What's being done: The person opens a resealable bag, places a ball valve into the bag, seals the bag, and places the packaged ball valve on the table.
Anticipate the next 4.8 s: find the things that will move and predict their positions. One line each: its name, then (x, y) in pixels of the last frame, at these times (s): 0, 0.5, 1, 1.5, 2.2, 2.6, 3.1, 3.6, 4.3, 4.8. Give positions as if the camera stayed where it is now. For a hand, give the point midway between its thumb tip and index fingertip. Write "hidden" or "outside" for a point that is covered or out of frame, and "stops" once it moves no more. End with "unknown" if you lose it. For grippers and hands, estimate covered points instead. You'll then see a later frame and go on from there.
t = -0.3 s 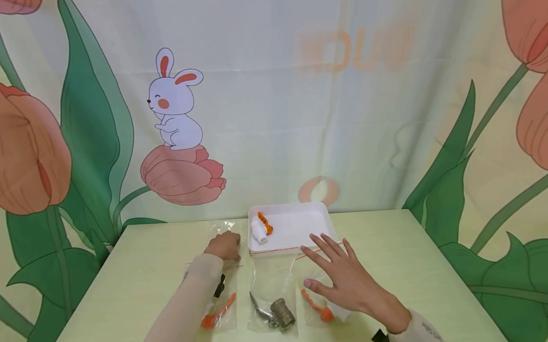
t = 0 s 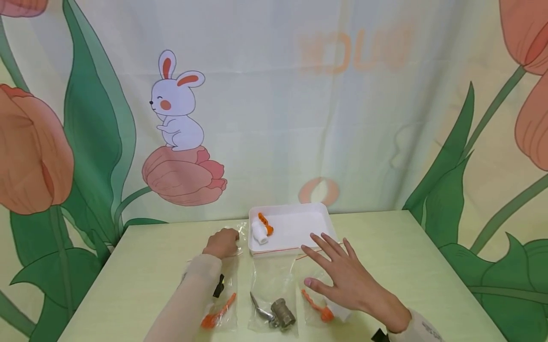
clear resealable bag with red strip: (229, 237) (223, 229) (219, 209) (222, 192) (241, 187) (256, 198) (263, 205) (266, 211) stops
left hand: (235, 235) (231, 219) (228, 200) (232, 189) (247, 190) (258, 195) (266, 201) (272, 206) (265, 203) (277, 220)
right hand: (295, 252) (294, 248) (293, 238) (291, 224) (289, 210) (284, 210) (280, 220) (280, 228) (286, 222) (284, 223)

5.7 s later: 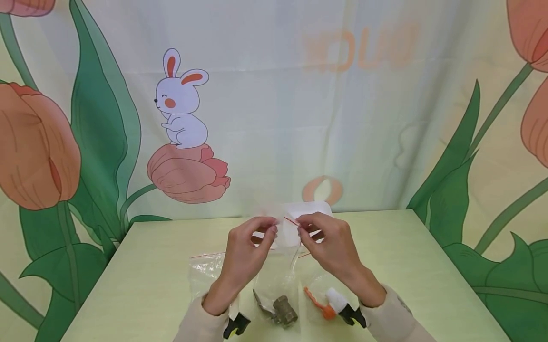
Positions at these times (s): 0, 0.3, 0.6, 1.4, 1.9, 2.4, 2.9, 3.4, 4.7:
clear resealable bag with red strip: (278, 226) (280, 226) (282, 226) (282, 226) (276, 232) (256, 238) (244, 240) stops
left hand: (271, 219) (265, 219) (260, 219) (258, 224) (255, 224) (239, 228) (231, 231) stops
right hand: (289, 222) (296, 220) (299, 218) (302, 220) (291, 226) (292, 215) (285, 214) (282, 207) (260, 220)

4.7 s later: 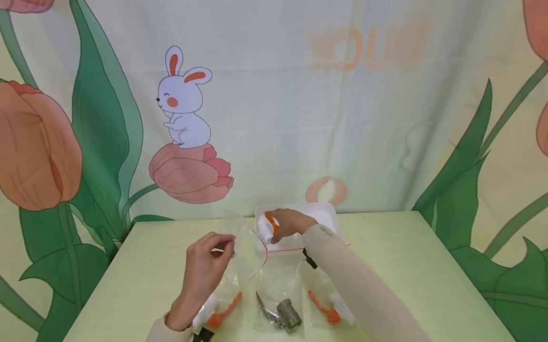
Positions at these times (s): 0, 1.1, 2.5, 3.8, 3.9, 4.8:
right hand: (263, 221) (260, 228) (273, 227) (282, 230) (282, 229) (276, 221)

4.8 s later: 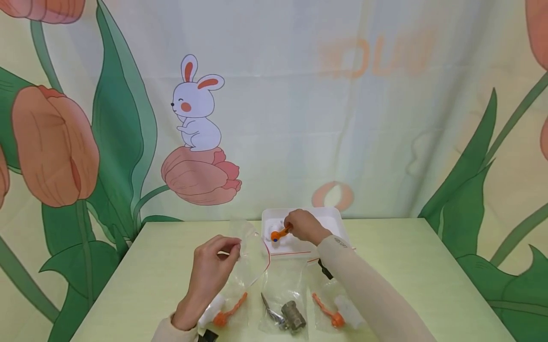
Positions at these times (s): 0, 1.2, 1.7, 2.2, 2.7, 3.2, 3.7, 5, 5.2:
clear resealable bag with red strip: (249, 250) (255, 247) (260, 245) (269, 243) (278, 240) (286, 241) (290, 244) (298, 253) (298, 255)
white ball valve with orange handle: (276, 231) (292, 214) (305, 210) (310, 210) (303, 226) (296, 237) (295, 239) (296, 254) (297, 258)
left hand: (238, 237) (243, 232) (248, 230) (254, 224) (261, 221) (269, 224) (278, 227) (289, 229) (289, 229)
right hand: (282, 224) (297, 213) (312, 213) (321, 217) (319, 235) (310, 243) (306, 242) (299, 239) (300, 240)

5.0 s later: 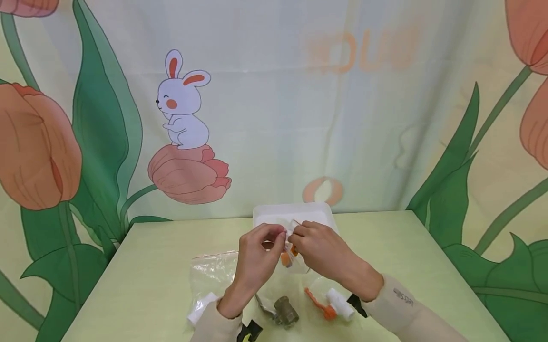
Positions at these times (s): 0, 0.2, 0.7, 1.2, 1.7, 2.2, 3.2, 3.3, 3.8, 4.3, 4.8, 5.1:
clear resealable bag with red strip: (289, 249) (288, 251) (287, 256) (285, 257) (284, 250) (279, 244) (286, 247) (287, 248) (291, 252) (293, 255) (291, 259) (291, 261)
white ball valve with orange handle: (287, 251) (287, 254) (288, 262) (284, 273) (279, 265) (274, 261) (289, 263) (290, 264) (305, 267) (304, 273) (300, 277) (299, 279)
left hand: (279, 226) (279, 226) (279, 225) (274, 224) (267, 219) (262, 214) (263, 220) (263, 221) (260, 220) (279, 218) (287, 225) (287, 230)
right hand: (289, 235) (290, 236) (289, 239) (286, 237) (295, 233) (290, 239) (295, 224) (295, 223) (299, 223) (298, 226) (294, 230) (293, 231)

